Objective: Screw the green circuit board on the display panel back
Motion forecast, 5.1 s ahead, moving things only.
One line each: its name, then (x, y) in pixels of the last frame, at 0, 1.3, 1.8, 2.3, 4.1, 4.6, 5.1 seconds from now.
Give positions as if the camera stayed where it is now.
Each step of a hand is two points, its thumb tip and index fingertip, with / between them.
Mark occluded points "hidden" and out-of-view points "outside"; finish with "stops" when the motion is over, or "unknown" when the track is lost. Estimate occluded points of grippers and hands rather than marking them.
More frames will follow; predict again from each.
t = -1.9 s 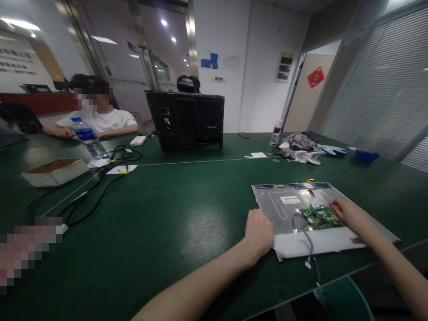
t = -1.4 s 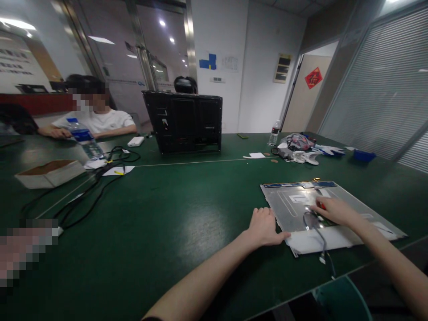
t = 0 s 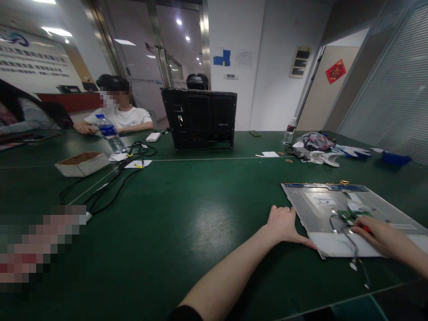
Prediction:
silver display panel: (351, 218) hidden hidden hidden (246, 259) (244, 260) (242, 258)
green circuit board: (350, 217) hidden hidden hidden (247, 258) stops
orange and black screwdriver: (366, 229) hidden hidden hidden hidden (328, 254) (331, 240)
left hand: (320, 251)/(296, 213) (301, 285)/(292, 262) (299, 291)/(293, 268) (297, 289)/(292, 266) (189, 238)/(194, 215) (187, 236)/(189, 218) (182, 236)/(182, 222)

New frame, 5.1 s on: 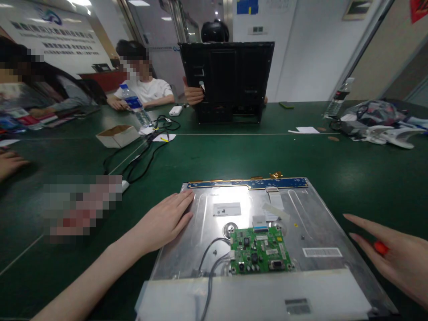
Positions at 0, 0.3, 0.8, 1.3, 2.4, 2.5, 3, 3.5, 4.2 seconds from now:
green circuit board: (259, 250) (259, 250) (258, 250) (258, 238) (260, 249) stops
orange and black screwdriver: (381, 249) (345, 241) (318, 240) (295, 239) (321, 221) (325, 220) (301, 219) (297, 220) (276, 208)
left hand: (193, 213)/(194, 198) (214, 208)/(220, 204) (225, 214)/(230, 216) (218, 210)/(224, 214) (215, 212)/(219, 217) (215, 212)/(218, 218) (208, 233)/(208, 235) (209, 246)/(212, 249) (212, 245)/(214, 248)
right hand: (354, 237)/(347, 222) (317, 247)/(304, 227) (284, 275)/(259, 227) (278, 246)/(269, 239) (307, 234)/(294, 222) (314, 243)/(296, 222) (290, 229)/(276, 216) (286, 222)/(283, 225) (268, 211)/(266, 215)

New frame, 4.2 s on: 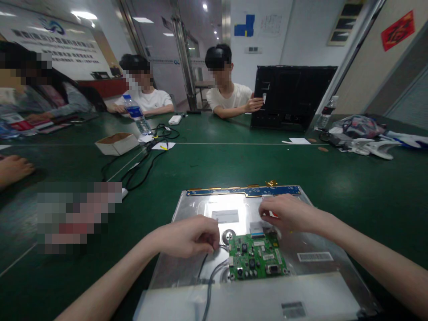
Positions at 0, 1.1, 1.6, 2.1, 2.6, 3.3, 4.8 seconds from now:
green circuit board: (257, 256) (257, 257) (258, 256) (255, 233) (257, 256) stops
orange and black screwdriver: (272, 214) hidden (320, 230) (297, 239) hidden hidden (300, 219)
left hand: (211, 251)/(214, 254) (223, 233)/(228, 229) (225, 241)/(236, 240) (229, 234)/(233, 239) (230, 242)/(235, 238) (231, 277)/(241, 239) (220, 217)/(221, 213)
right hand: (265, 217)/(263, 221) (279, 232)/(267, 229) (286, 257)/(272, 244) (283, 234)/(275, 238) (288, 256)/(272, 245) (286, 268)/(272, 236) (291, 198)/(290, 201)

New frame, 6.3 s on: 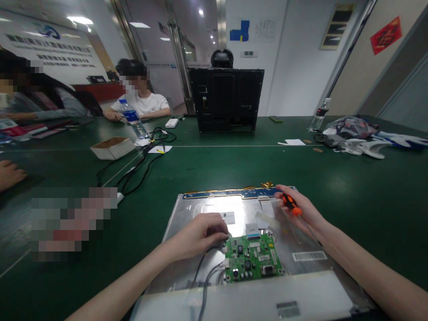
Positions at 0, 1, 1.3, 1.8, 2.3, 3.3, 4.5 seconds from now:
orange and black screwdriver: hidden (293, 215) (290, 212) (283, 211) (308, 250) (289, 216) (232, 199)

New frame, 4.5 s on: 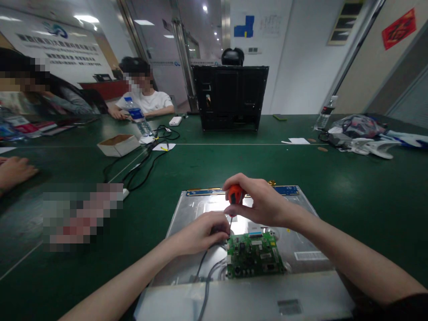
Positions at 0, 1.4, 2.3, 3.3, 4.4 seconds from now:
orange and black screwdriver: (234, 197) (229, 208) (231, 207) (231, 210) (233, 212)
right hand: (227, 212)/(225, 193) (227, 225)/(216, 205) (232, 218)/(219, 206) (230, 221)/(218, 205) (229, 220)/(227, 213)

